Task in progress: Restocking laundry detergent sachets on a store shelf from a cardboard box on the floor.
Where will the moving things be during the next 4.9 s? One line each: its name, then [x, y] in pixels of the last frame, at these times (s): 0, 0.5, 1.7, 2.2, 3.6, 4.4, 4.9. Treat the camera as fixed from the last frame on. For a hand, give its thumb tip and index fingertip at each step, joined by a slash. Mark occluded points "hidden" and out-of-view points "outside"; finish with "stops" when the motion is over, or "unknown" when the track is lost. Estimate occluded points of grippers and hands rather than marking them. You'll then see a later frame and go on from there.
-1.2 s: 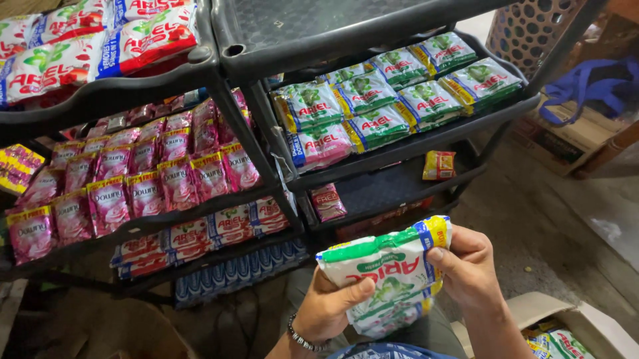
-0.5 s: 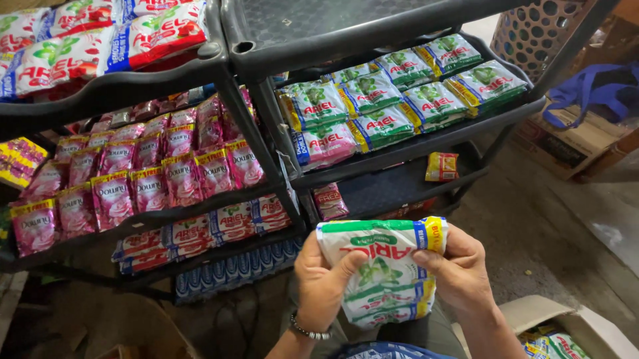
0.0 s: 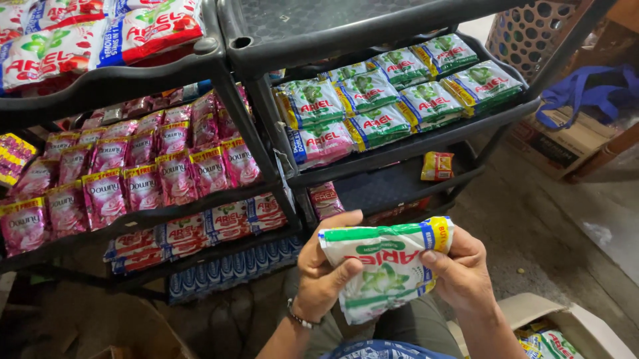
green and white Ariel detergent sachet strip: [386, 266] [390, 258] [380, 269] [381, 267] [372, 252] [379, 249] [373, 249]
left hand: [364, 268]/[354, 219] [375, 278]/[372, 256] [352, 278]/[342, 247] [344, 261]/[342, 255] [359, 258]/[358, 238] [366, 249]/[366, 230] [355, 243]/[356, 225]
right hand: [426, 258]/[420, 239] [441, 256]/[425, 227] [439, 241]/[431, 241] [433, 238]/[423, 238] [397, 241]/[414, 204] [406, 268]/[406, 225] [415, 253]/[403, 238]

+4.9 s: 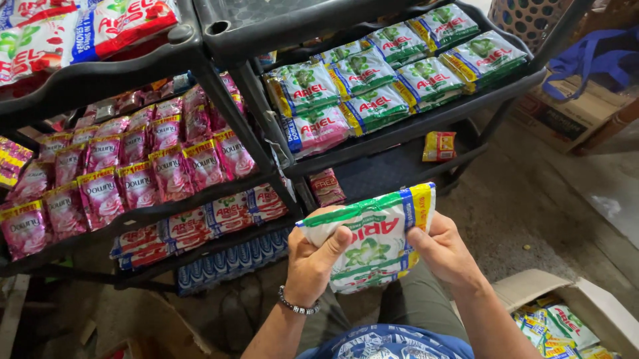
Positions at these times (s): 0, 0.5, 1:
left hand: [348, 233]/[348, 214] [348, 238]/[346, 221] [318, 232]/[343, 199]
right hand: [412, 238]/[399, 224] [424, 216]/[402, 215] [400, 238]/[397, 224]

